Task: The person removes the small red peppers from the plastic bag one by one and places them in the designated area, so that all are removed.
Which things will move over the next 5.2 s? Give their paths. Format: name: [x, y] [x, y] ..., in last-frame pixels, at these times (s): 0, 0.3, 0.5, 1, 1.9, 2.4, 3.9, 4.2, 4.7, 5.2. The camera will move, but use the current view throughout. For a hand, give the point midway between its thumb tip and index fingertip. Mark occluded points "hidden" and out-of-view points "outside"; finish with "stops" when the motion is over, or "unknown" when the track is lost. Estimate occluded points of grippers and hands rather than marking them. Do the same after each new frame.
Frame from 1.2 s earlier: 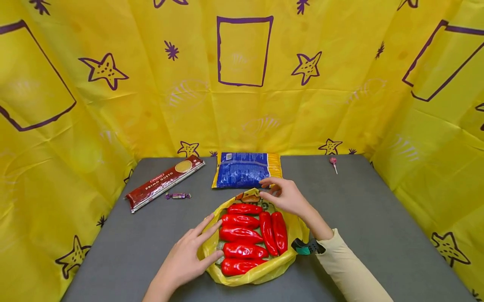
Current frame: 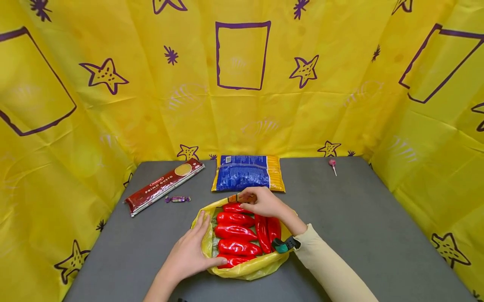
small red pepper: [237, 208] [237, 208] [237, 208] [227, 204] [230, 203] [232, 204] [241, 195] [240, 191] [240, 184] [249, 184]
right hand: [236, 204] [229, 201] [224, 201] [218, 199] [222, 203] [221, 205] [230, 196] [230, 192] [229, 184] [237, 182]

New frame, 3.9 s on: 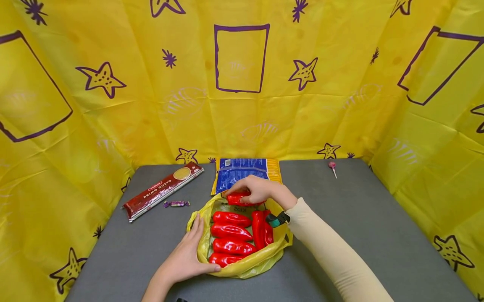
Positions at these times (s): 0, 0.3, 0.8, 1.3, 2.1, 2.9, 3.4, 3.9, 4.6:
small red pepper: [241, 200] [240, 196] [240, 188] [250, 188] [291, 187] [298, 195] stops
right hand: [230, 199] [230, 195] [229, 188] [237, 186] [284, 176] [295, 184] [294, 184] [294, 183] [288, 177]

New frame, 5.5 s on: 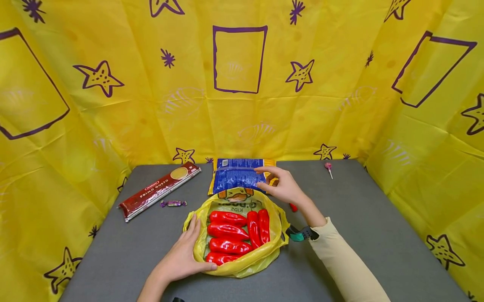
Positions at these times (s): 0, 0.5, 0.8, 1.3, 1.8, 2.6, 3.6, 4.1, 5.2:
right hand: [252, 179] [233, 185] [225, 190] [218, 197] [215, 203] [215, 219] [213, 218] [213, 216] [219, 212]

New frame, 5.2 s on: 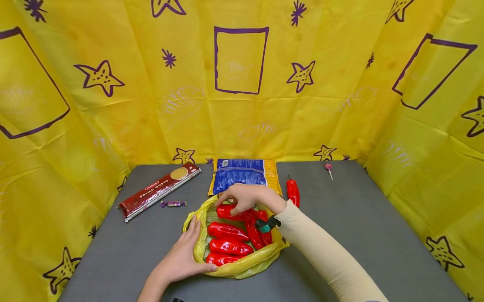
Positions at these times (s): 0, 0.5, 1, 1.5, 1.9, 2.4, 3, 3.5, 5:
small red pepper: [236, 213] [249, 209] [273, 205] [286, 198] [297, 193] [316, 194] stops
right hand: [219, 213] [235, 205] [262, 197] [281, 187] [295, 183] [316, 183] [314, 186] [314, 183] [307, 171]

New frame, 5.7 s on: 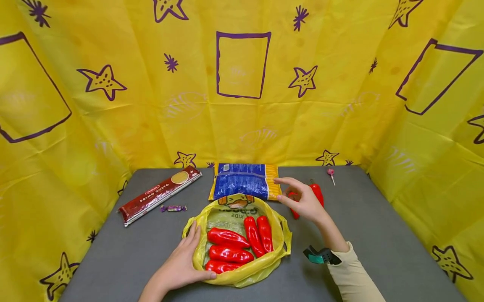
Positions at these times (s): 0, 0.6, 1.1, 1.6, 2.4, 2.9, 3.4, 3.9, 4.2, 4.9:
small red pepper: [228, 237] [228, 237] [228, 237] [228, 237] [228, 238] [228, 237] [229, 235] [235, 228] [238, 224] [244, 216]
right hand: [273, 190] [233, 193] [219, 207] [209, 232] [210, 238] [211, 236] [212, 233] [218, 226] [222, 221] [227, 208]

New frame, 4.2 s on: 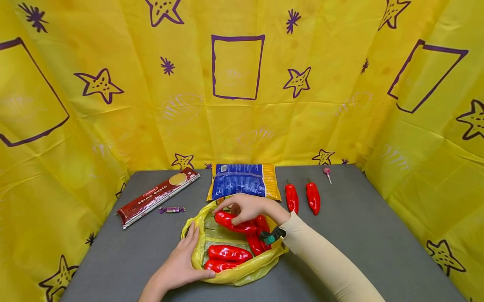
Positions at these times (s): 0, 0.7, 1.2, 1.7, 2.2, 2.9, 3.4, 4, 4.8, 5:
small red pepper: [236, 223] [241, 214] [250, 213] [259, 211] [273, 207] [297, 204] [312, 198] [334, 199] stops
right hand: [220, 220] [225, 208] [235, 206] [245, 203] [262, 197] [291, 193] [309, 187] [334, 189] stops

